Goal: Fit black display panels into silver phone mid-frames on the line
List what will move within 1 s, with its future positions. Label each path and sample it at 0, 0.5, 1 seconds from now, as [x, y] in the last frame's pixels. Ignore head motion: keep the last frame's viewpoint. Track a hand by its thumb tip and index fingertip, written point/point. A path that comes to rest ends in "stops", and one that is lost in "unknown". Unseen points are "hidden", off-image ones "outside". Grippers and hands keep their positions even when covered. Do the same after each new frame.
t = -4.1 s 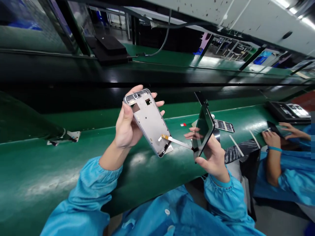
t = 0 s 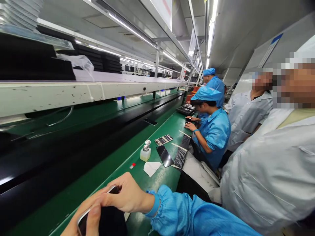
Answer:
silver phone mid-frame: [101, 216] [89, 219] [77, 221]
black display panel: [108, 222] [110, 197] [79, 219]
right hand: [85, 225]/[102, 203] [89, 189]/[107, 195] [100, 224]/outside

